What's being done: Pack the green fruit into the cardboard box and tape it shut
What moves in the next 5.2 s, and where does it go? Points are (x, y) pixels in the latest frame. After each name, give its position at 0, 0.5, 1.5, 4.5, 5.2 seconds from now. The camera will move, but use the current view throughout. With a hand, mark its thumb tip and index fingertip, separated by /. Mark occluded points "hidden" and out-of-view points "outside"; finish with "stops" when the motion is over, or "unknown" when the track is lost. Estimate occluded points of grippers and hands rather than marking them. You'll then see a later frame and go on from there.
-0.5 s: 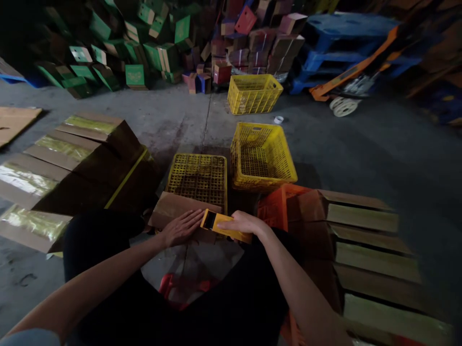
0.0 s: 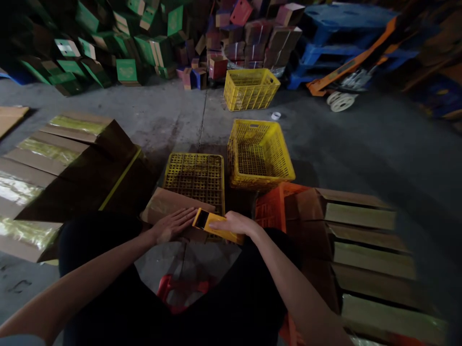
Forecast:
brown cardboard box: (178, 211) (177, 215) (178, 214) hidden (164, 232)
yellow tape dispenser: (219, 227) (224, 230) (236, 236) (206, 242) (196, 230)
left hand: (190, 241)/(199, 217) (195, 247)/(204, 221) (201, 248)/(210, 224) unknown

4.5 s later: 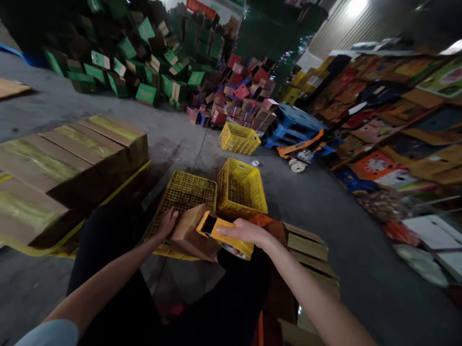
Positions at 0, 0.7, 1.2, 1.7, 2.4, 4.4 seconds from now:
brown cardboard box: hidden (187, 229) (188, 233) (188, 230) (193, 230) (196, 225)
yellow tape dispenser: (225, 236) (218, 228) (228, 237) (230, 240) (233, 244) (242, 264)
right hand: (218, 230)/(229, 244) (210, 218)/(219, 235) (217, 225)/(227, 243) unknown

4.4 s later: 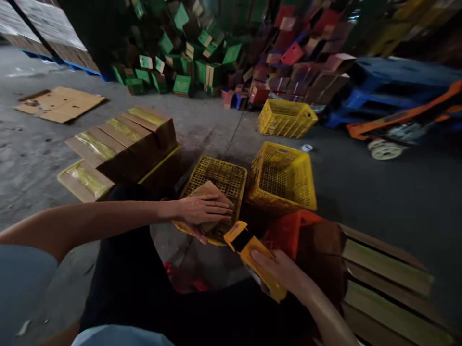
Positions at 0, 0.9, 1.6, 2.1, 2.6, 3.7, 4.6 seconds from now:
yellow tape dispenser: (256, 259) (236, 250) (220, 222) (212, 207) (213, 213) hidden (216, 217)
left hand: (207, 242)/(232, 221) (207, 182)/(201, 201) (177, 176)/(185, 185) (194, 198)/(199, 187) (198, 212)/(201, 188) (192, 214)/(194, 193) (196, 224)/(202, 203)
right hand: (250, 251)/(257, 270) (229, 238)/(233, 255) unknown

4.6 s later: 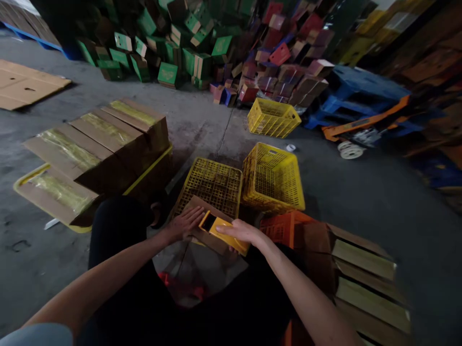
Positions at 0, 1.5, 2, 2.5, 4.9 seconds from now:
yellow tape dispenser: (224, 234) (225, 236) (237, 245) (241, 247) hidden
left hand: (199, 238)/(205, 214) (198, 241)/(208, 223) (196, 236)/(208, 221) (204, 237)/(218, 229) (209, 246)/(221, 222)
right hand: (219, 230)/(226, 243) (217, 230)/(226, 243) (233, 241)/(239, 253) (235, 240)/(240, 253) unknown

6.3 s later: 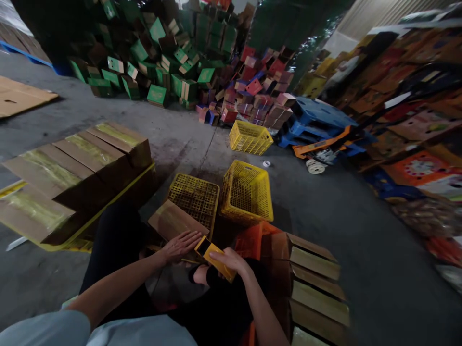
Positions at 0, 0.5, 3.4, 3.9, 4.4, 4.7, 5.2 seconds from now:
brown cardboard box: (178, 228) (179, 230) (181, 247) (177, 244) (176, 237) stops
yellow tape dispenser: (216, 259) (219, 262) hidden (198, 251) (206, 252) (211, 253) (213, 256)
left hand: (191, 252)/(203, 239) (191, 256)/(200, 236) (179, 259)/(189, 218) (169, 245)/(179, 225) (166, 260)/(176, 228) (169, 259)/(179, 228) (176, 263)/(189, 232)

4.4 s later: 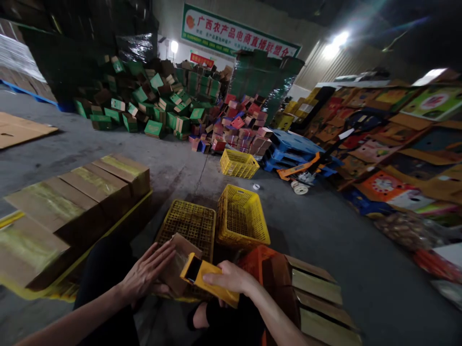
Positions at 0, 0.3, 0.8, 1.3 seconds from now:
yellow tape dispenser: (210, 277) (214, 278) (216, 280) (218, 284)
left hand: (168, 292)/(178, 254) (170, 291)/(181, 254) (178, 295)/(191, 258) (179, 292)/(190, 256)

